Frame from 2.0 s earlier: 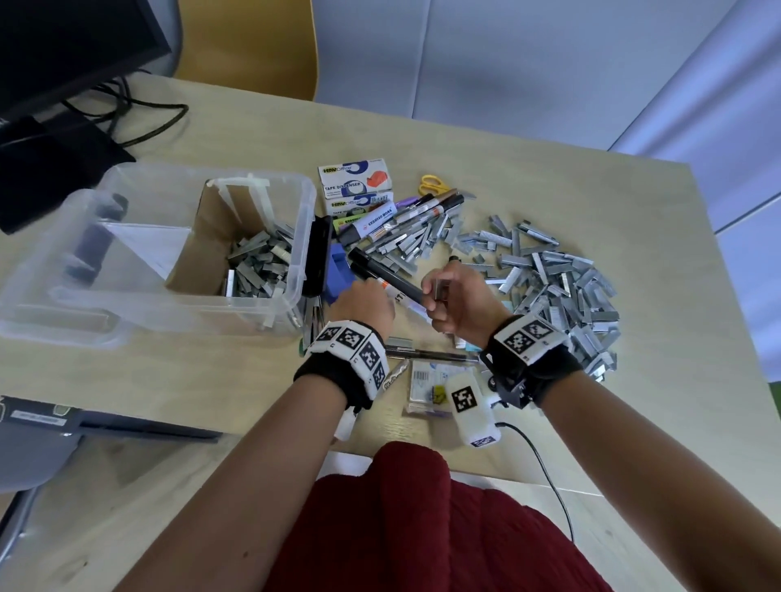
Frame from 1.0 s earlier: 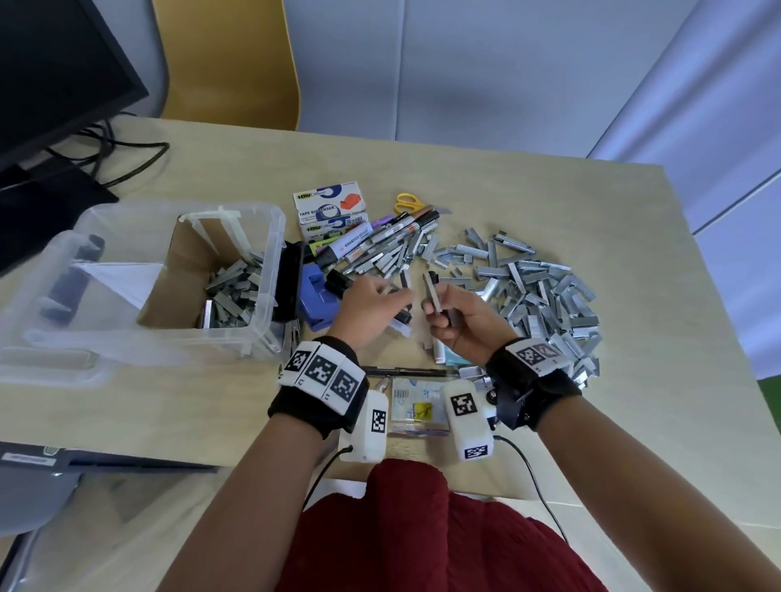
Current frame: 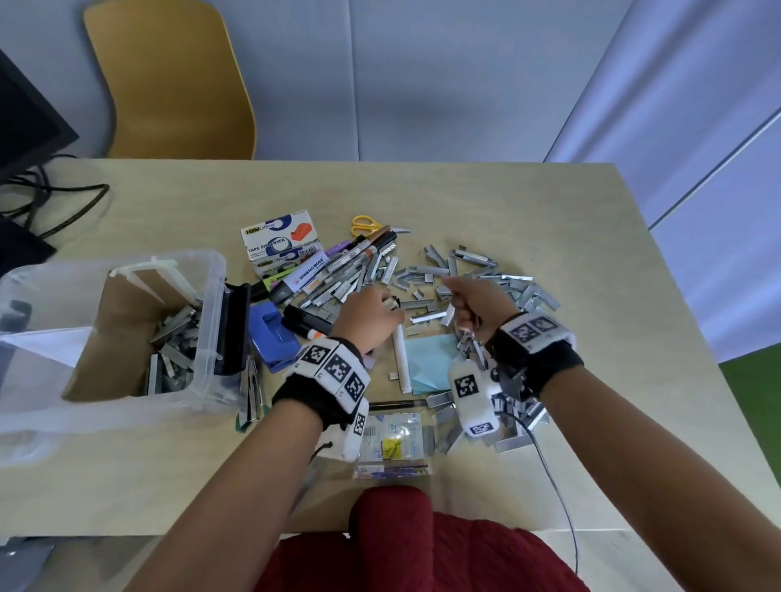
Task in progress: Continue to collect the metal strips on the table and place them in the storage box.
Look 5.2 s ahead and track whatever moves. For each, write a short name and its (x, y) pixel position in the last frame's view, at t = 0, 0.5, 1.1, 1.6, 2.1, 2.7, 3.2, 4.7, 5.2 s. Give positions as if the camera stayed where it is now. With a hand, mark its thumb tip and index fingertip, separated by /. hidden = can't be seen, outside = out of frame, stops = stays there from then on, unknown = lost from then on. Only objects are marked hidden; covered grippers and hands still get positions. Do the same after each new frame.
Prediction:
bunch of metal staple strips: (448, 314) (448, 305) (448, 295) (403, 278) (206, 302) (163, 327) (132, 342) hidden hidden
bunch of metal staple strips: hidden hidden hidden (229, 236) (147, 302) hidden hidden hidden hidden
left hand: (403, 306)/(395, 303) (414, 291)/(407, 282) (412, 299)/(401, 302) (239, 201)/(243, 213) (168, 287)/(152, 285) (96, 249)/(117, 254) (105, 268)/(148, 256) (390, 361)/(391, 354) (392, 324)/(404, 329)
right hand: (441, 281)/(452, 294) (436, 304)/(437, 311) (433, 313)/(451, 316) (388, 245)/(384, 271) (183, 271)/(174, 297) (143, 303)/(121, 315) (131, 351)/(108, 357) (428, 396)/(426, 386) (431, 343)/(428, 339)

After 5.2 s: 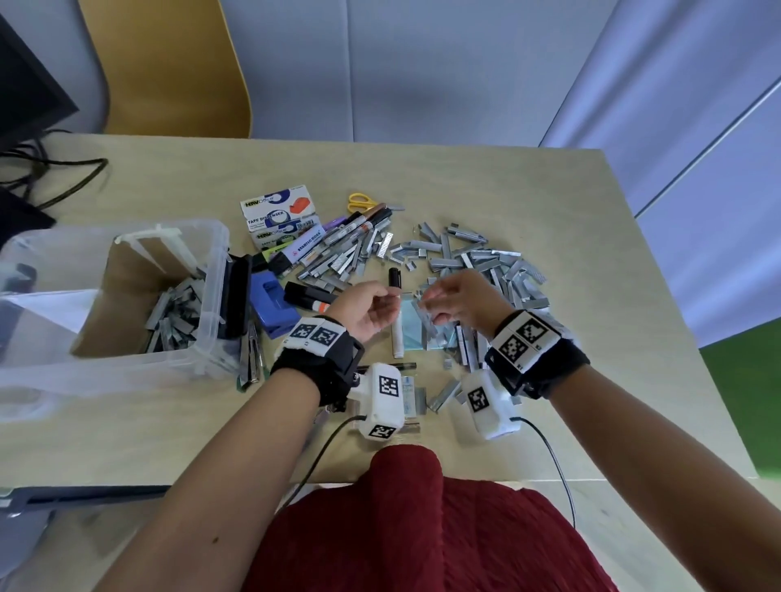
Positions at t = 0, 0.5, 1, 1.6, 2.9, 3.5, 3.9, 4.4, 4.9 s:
bunch of metal staple strips: hidden (375, 324) (370, 333) (375, 352) (377, 348) (399, 345) (391, 348) (392, 349) (391, 362)
left hand: (387, 291)/(397, 295) (377, 295)/(381, 308) (377, 295)/(370, 313) (380, 321)/(380, 335) (379, 318)/(381, 332) (399, 318)/(410, 327) (377, 313)/(400, 325) (405, 304)/(395, 331) (413, 328)/(403, 340)
right hand: (423, 307)/(420, 305) (417, 298)/(418, 299) (424, 378)/(426, 382) (419, 376)/(413, 367) (418, 369)/(410, 371) (403, 317)/(404, 315) (387, 326)/(402, 326) (452, 357)/(437, 354) (439, 324)/(440, 333)

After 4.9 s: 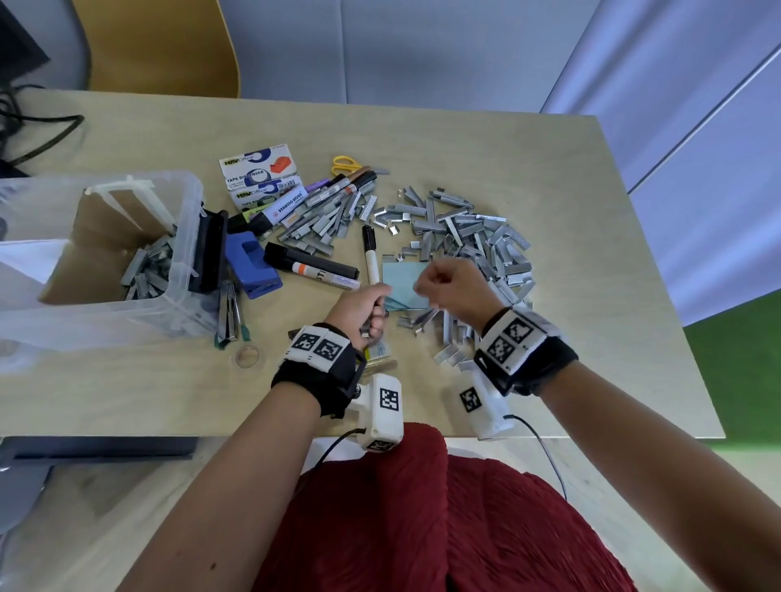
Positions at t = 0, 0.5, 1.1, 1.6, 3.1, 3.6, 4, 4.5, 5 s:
bunch of metal staple strips: hidden hidden hidden (452, 290) (439, 316) (433, 312) (427, 308) hidden hidden
left hand: (392, 288)/(380, 299) (432, 303)/(399, 299) (406, 307)/(396, 308) (401, 270)/(398, 286) (383, 273)/(378, 288) (398, 282)/(391, 295) (356, 265)/(352, 278) (256, 171)/(249, 211) (141, 200)/(140, 205)
right hand: (417, 283)/(418, 292) (443, 294)/(444, 291) (439, 302)/(437, 301) (451, 282)/(454, 284) (420, 280)/(428, 292) (399, 266)/(413, 284) (389, 263)/(404, 275) (382, 295)/(386, 294) (378, 295)/(385, 293)

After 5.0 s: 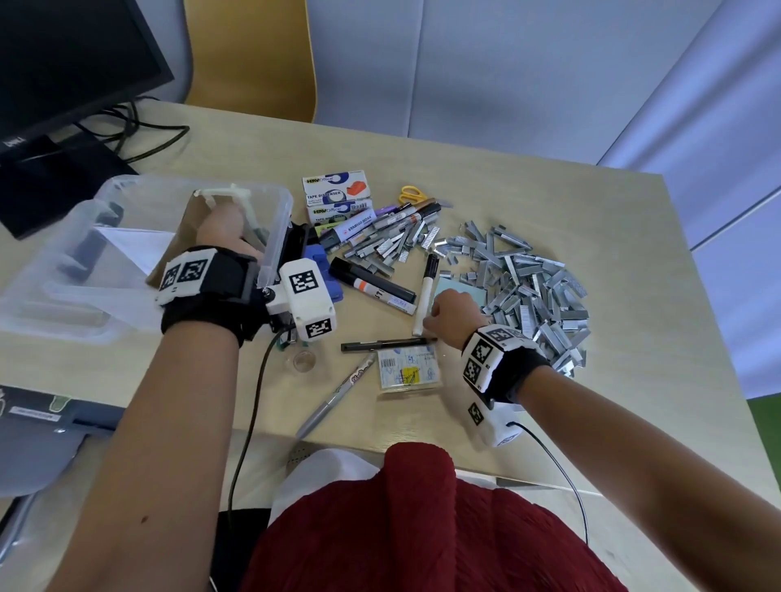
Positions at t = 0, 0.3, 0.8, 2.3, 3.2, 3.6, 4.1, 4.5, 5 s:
bunch of metal staple strips: hidden hidden hidden hidden (459, 296) (438, 282) (435, 275) (427, 275) (411, 282)
left hand: (240, 207)/(240, 211) (246, 232)/(261, 223) (157, 214)/(163, 211) (421, 259)/(431, 265) (457, 266)/(472, 280) (442, 260)/(448, 266) (434, 259)/(450, 262) (430, 262)/(443, 263) (415, 265)/(425, 271)
right hand: (432, 321)/(442, 320) (400, 279)/(409, 288) (222, 189)/(223, 203) (489, 313)/(482, 301) (461, 263)/(458, 259) (474, 270)/(475, 264) (455, 258)/(455, 256) (476, 243)/(462, 241) (462, 277)/(469, 281)

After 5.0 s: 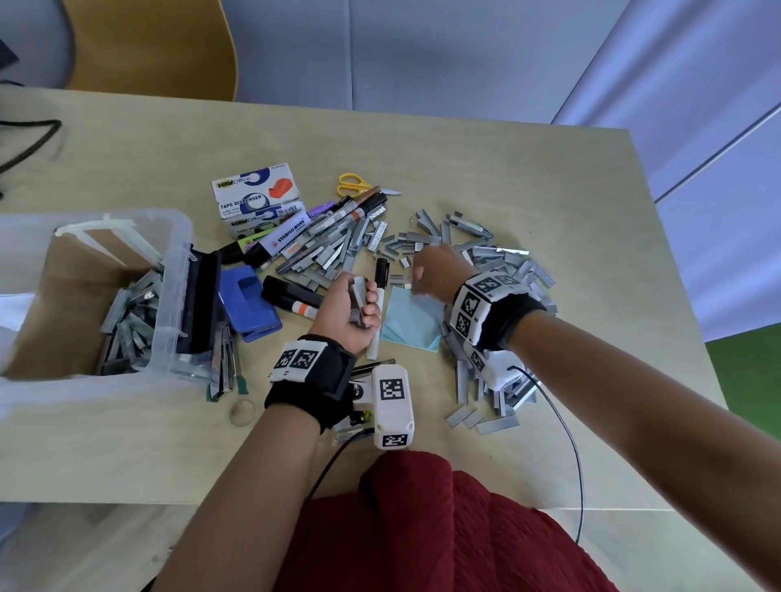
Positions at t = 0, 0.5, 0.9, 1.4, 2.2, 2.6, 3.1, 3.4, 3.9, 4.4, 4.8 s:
bunch of metal staple strips: (358, 300) (357, 302) (354, 305) (348, 307) (109, 256) hidden hidden hidden hidden hidden hidden
left hand: (361, 277)/(372, 287) (360, 278)/(371, 288) (357, 282)/(367, 291) (350, 280)/(363, 292) (99, 224)/(95, 232) (33, 184)/(73, 193) (69, 198)/(94, 191) (145, 216)/(155, 205) (161, 233)/(148, 244) (172, 232)/(156, 238) (225, 145)/(234, 146)
right hand: (417, 281)/(424, 288) (427, 233)/(432, 238) (403, 278)/(411, 278) (408, 283)/(416, 282) (165, 238)/(158, 246) (105, 278)/(110, 280) (149, 247)/(136, 239) (211, 283)/(214, 260) (209, 267)/(216, 261) (144, 333)/(145, 322) (265, 261)/(258, 266)

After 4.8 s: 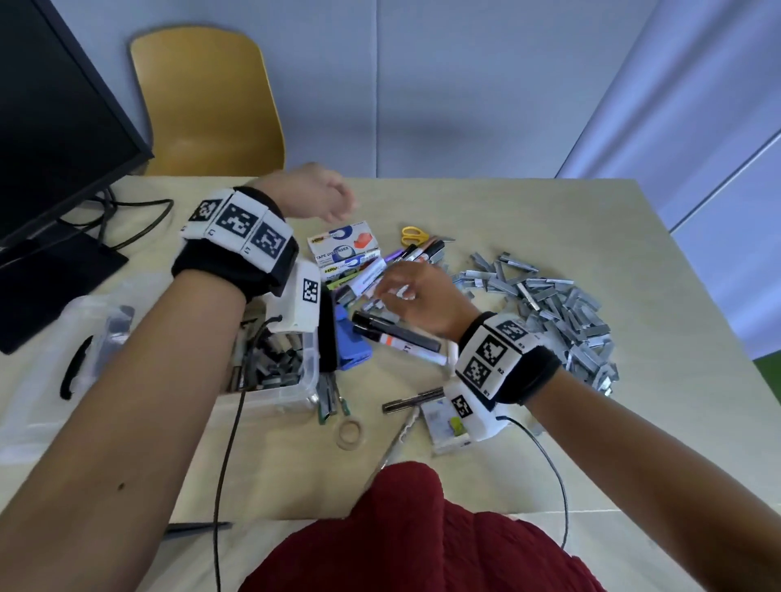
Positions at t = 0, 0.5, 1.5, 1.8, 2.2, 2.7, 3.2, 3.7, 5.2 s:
bunch of metal staple strips: hidden hidden hidden hidden (448, 252) (444, 298) (437, 304) (443, 304) (449, 310)
left hand: (357, 207)/(354, 208) (469, 263)/(475, 271) (441, 272)/(451, 278) (441, 267)/(434, 267) (448, 262)/(448, 265) (431, 261)/(450, 277) (418, 275)/(447, 285) (436, 279)/(453, 288) (454, 282)/(464, 295)
right hand: (382, 293)/(375, 298) (512, 286)/(503, 278) (490, 284)/(471, 272) (482, 281)/(469, 279) (486, 287)/(478, 281) (476, 293)/(468, 282) (491, 290)/(486, 289) (465, 262)/(450, 258) (485, 268)/(476, 271)

